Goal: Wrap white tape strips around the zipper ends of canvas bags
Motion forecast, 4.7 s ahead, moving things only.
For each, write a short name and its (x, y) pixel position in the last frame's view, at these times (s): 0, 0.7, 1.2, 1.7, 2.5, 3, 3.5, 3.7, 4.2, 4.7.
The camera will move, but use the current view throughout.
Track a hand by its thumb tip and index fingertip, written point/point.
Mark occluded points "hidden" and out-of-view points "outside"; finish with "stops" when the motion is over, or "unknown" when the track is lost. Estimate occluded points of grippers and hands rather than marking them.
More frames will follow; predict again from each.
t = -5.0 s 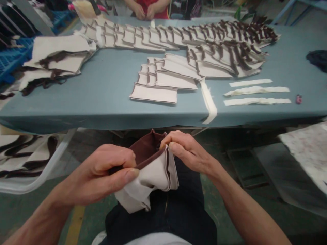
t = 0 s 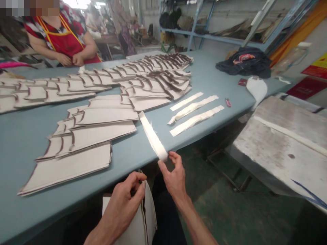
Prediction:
cream canvas bag with brown lining: (138, 221) (137, 214) (144, 201) (143, 201) (143, 208) (142, 207) (143, 210) (144, 212) stops
bunch of white tape strips: (153, 137) (158, 146) (156, 142) (153, 137) (158, 137) (158, 136) (158, 137) (160, 142) (160, 143) (164, 140)
left hand: (145, 182)/(146, 182) (149, 160)/(152, 156) (152, 153)/(154, 146) (151, 156)/(153, 146) (151, 156)/(155, 152) (152, 154)/(157, 147) (151, 153)/(157, 145) (152, 153)/(157, 146) (152, 153)/(156, 146) (156, 154)/(156, 149)
right hand: (162, 160)/(169, 154) (169, 150)/(170, 150) (168, 152)/(165, 145) (171, 140)/(170, 137) (151, 124)/(157, 124) (164, 127)/(165, 131) (159, 162)/(160, 163) (169, 159)/(168, 169) (174, 139)/(178, 150) (181, 139)/(183, 148)

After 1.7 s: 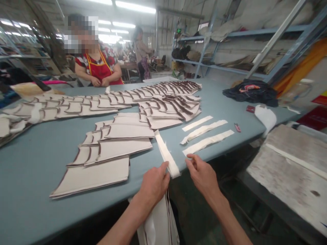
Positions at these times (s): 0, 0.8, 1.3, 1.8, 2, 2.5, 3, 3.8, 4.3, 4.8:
cream canvas bag with brown lining: (157, 221) (157, 229) (156, 229) (157, 232) (158, 235) (158, 235) (159, 235) (164, 226) (164, 225) (165, 219)
bunch of white tape strips: (167, 155) (172, 155) (172, 154) (172, 155) (175, 161) (176, 162) (179, 160) (177, 158) (177, 146) (172, 125)
left hand: (166, 174)/(167, 164) (166, 174)/(169, 170) (167, 171)/(171, 165) (166, 170)/(171, 163) (167, 170)/(171, 164) (167, 171)/(170, 164) (171, 172)/(170, 167) (174, 165)/(169, 161) (173, 164)/(169, 161) (171, 164)/(170, 159)
right hand: (186, 160)/(184, 157) (166, 142)/(171, 142) (179, 147)/(180, 151) (173, 181)/(173, 182) (185, 179)/(181, 189) (192, 160)/(195, 171) (197, 161)/(198, 169) (190, 152)/(192, 159) (190, 128)/(192, 132) (182, 94)/(180, 95)

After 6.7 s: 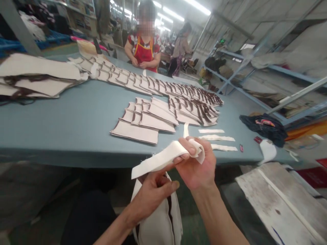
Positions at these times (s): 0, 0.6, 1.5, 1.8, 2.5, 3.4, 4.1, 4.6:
cream canvas bag with brown lining: (159, 216) (137, 231) (144, 232) (137, 227) (133, 233) hidden (114, 211) (122, 223)
bunch of white tape strips: (168, 155) (159, 197) (154, 194) (144, 188) (131, 185) (137, 187) (166, 169) (137, 183)
left hand: (181, 183)/(174, 187) (161, 193)/(166, 183) (150, 182)/(152, 185) (135, 172)/(135, 171) (138, 186)/(141, 190) unknown
right hand: (194, 138)/(197, 153) (195, 189)/(199, 204) (190, 198)/(187, 216) (177, 194)/(167, 202) (144, 203)/(148, 180) (142, 197)/(139, 193) (167, 171)/(166, 174) (147, 187)/(140, 188)

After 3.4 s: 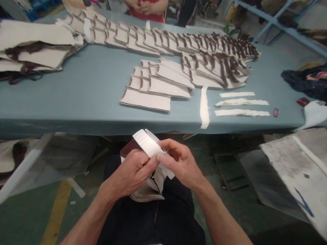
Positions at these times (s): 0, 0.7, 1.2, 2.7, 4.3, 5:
cream canvas bag with brown lining: hidden (133, 166) (141, 174) (142, 177) (142, 176) hidden
bunch of white tape strips: (151, 146) (181, 130) (150, 143) (155, 159) (152, 158) (152, 162)
right hand: (156, 155)/(153, 151) (181, 132)/(180, 135) (160, 145)/(154, 147) (158, 158)/(163, 173) (162, 164)/(158, 161) (156, 171)/(153, 167)

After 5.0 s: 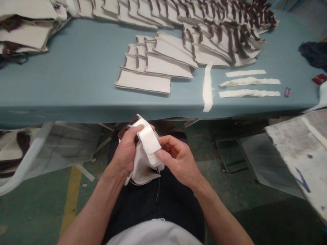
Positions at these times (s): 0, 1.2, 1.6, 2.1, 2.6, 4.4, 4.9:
bunch of white tape strips: (150, 143) (155, 149) (154, 149) (153, 149) (155, 148) hidden hidden
white tape strip: hidden (167, 135) (172, 134) (159, 143) (163, 133) outside (184, 73)
right hand: (154, 151)/(152, 148) (164, 135)/(160, 135) (168, 133)/(168, 132) (163, 141)/(159, 139) (158, 132)/(161, 140) outside (175, 82)/(173, 86)

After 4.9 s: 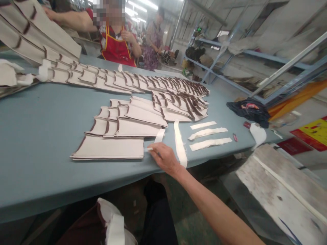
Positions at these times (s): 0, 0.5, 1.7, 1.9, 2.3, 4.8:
white tape strip: (158, 139) (155, 155) stops
right hand: (151, 150)/(148, 152) (148, 184)/(149, 161) outside outside outside (127, 163)/(122, 154)

